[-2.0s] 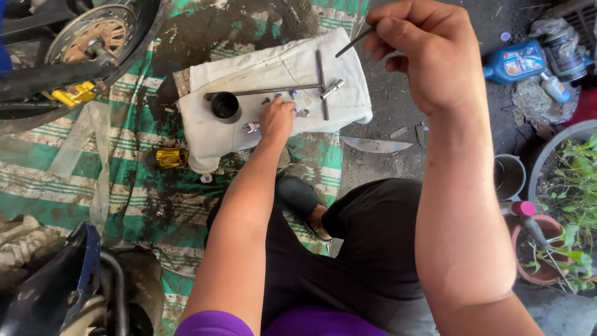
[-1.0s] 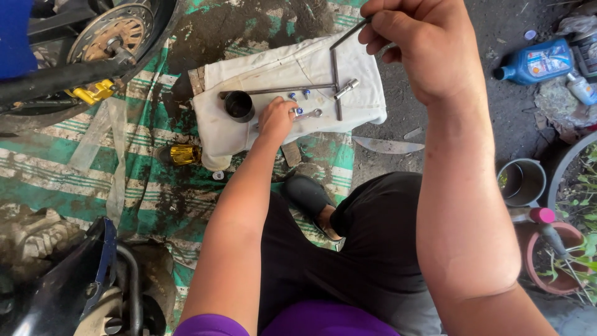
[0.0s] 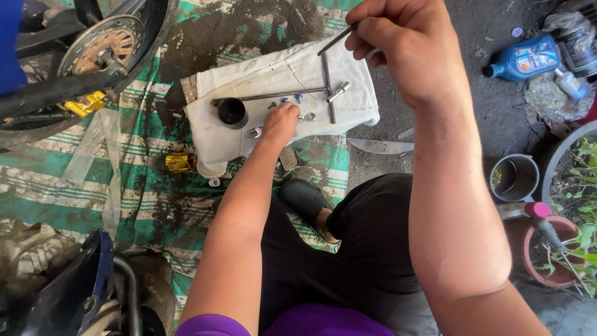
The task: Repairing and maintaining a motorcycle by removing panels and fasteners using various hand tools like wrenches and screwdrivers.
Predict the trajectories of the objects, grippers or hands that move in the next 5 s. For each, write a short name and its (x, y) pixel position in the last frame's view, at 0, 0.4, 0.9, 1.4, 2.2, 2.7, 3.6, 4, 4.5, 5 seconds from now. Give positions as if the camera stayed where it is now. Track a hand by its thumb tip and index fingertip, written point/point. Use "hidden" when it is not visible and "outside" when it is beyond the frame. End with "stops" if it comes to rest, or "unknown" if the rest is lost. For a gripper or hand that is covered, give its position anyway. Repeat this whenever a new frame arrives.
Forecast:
black L-shaped hex key: (340, 36) (356, 39) hidden hidden (93, 230) (144, 213) (69, 227) (22, 288) outside hidden
blue-headed bolt: (289, 111) (288, 108) (164, 207) (10, 315) (10, 326) (92, 274) outside outside outside hidden
left hand: (286, 119)/(295, 118) (287, 110)/(287, 108) (210, 135)/(208, 139) (131, 188)/(103, 191) (56, 256)/(56, 241) (109, 238)/(119, 233) (29, 257)/(49, 244) outside/(3, 261) outside outside
right hand: (362, 25)/(351, 21) outside/(360, 18) (220, 126)/(207, 110) (135, 179)/(135, 176) (57, 266)/(38, 259) (151, 223)/(139, 213) (85, 197)/(99, 183) (70, 272)/(67, 265) outside outside

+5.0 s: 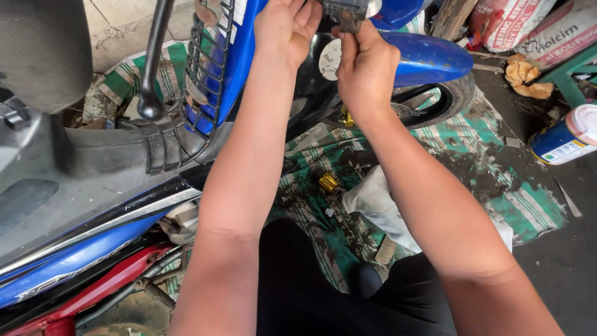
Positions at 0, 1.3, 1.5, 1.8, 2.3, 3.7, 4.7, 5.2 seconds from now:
black L-shaped hex key: hidden hidden hidden (346, 41) (331, 28) (329, 22) (325, 15) (321, 22)
right hand: (350, 32)/(337, 31) (343, 22)/(337, 19) (339, 13)/(333, 19) (320, 45)/(335, 11) (341, 26)/(331, 30) (337, 36)/(334, 29) (330, 28)/(333, 40) (338, 16)/(319, 42)

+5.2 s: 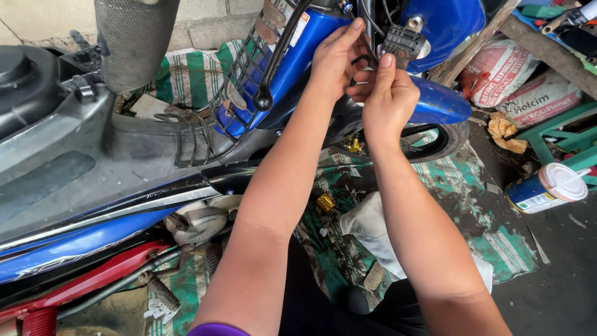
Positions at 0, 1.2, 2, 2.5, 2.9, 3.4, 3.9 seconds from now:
black L-shaped hex key: (372, 60) (394, 84) (466, 226) (384, 281) (372, 299) (393, 313) hidden
left hand: (361, 22)/(364, 28) (344, 16)/(358, 17) (327, 196)/(329, 196) (332, 244)/(333, 242) (345, 278)/(345, 276) stops
right hand: (390, 57)/(365, 75) (420, 110)/(420, 116) (442, 194)/(440, 193) (380, 285)/(379, 282) (370, 298)/(366, 297) (363, 295)/(360, 294) (359, 293)/(359, 293)

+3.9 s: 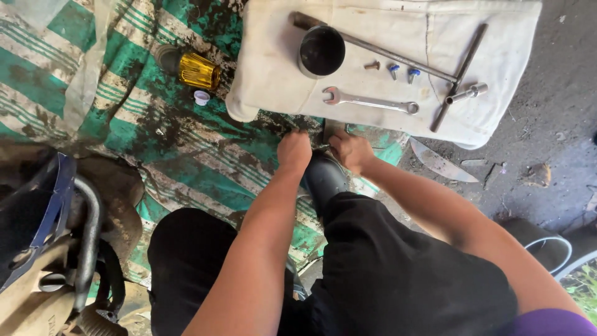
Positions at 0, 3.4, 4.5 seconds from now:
blue-headed bolt: hidden (185, 221) (169, 228)
right hand: (331, 147)/(331, 145) (177, 256)/(181, 247) (154, 268)/(159, 255)

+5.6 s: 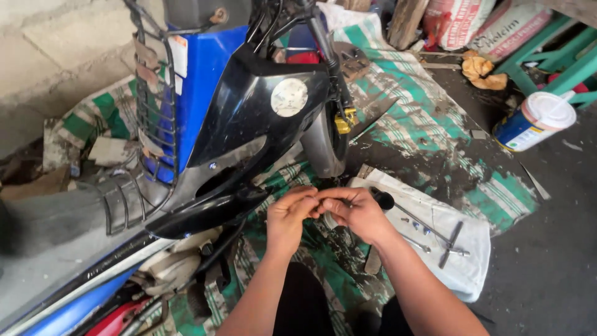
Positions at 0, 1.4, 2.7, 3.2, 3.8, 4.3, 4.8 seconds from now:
black L-shaped hex key: hidden (324, 123) (328, 121) (321, 120) (281, 44) (276, 37) (272, 34)
blue-headed bolt: hidden (284, 116) (273, 109) (273, 106) (248, 25) (245, 19) (241, 20)
left hand: (312, 199)/(314, 192) (289, 119)/(277, 108) (268, 112)/(269, 109) (272, 114)/(269, 109) (254, 42)/(242, 25) (259, 45)/(238, 21) (256, 42)/(241, 24)
right hand: (322, 203)/(314, 195) (301, 115)/(289, 110) (350, 130)/(341, 124) (347, 131)/(337, 121) (304, 64)/(289, 46) (315, 65)/(286, 40) (302, 56)/(277, 32)

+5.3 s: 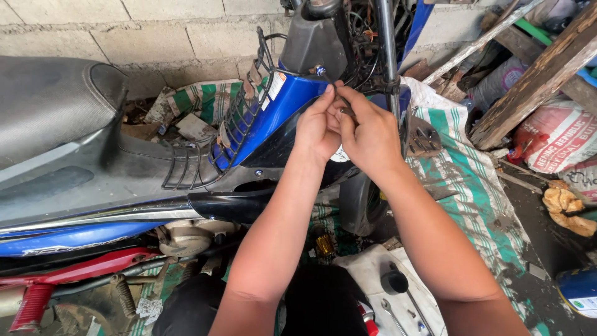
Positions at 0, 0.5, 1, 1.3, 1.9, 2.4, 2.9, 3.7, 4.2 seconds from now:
left hand: (331, 89)/(340, 83) (329, 84)/(339, 77) (334, 83)/(342, 82) (332, 81)/(342, 78) (330, 82)/(339, 80) (329, 82)/(337, 81) (327, 80)/(334, 80) stops
right hand: (341, 108)/(338, 90) (344, 99)/(339, 91) (341, 99)/(340, 92) (338, 97)/(343, 90) (325, 94)/(334, 88) (327, 91)/(333, 86) (324, 95)/(326, 86) (330, 87)/(332, 82) (328, 89)/(329, 85)

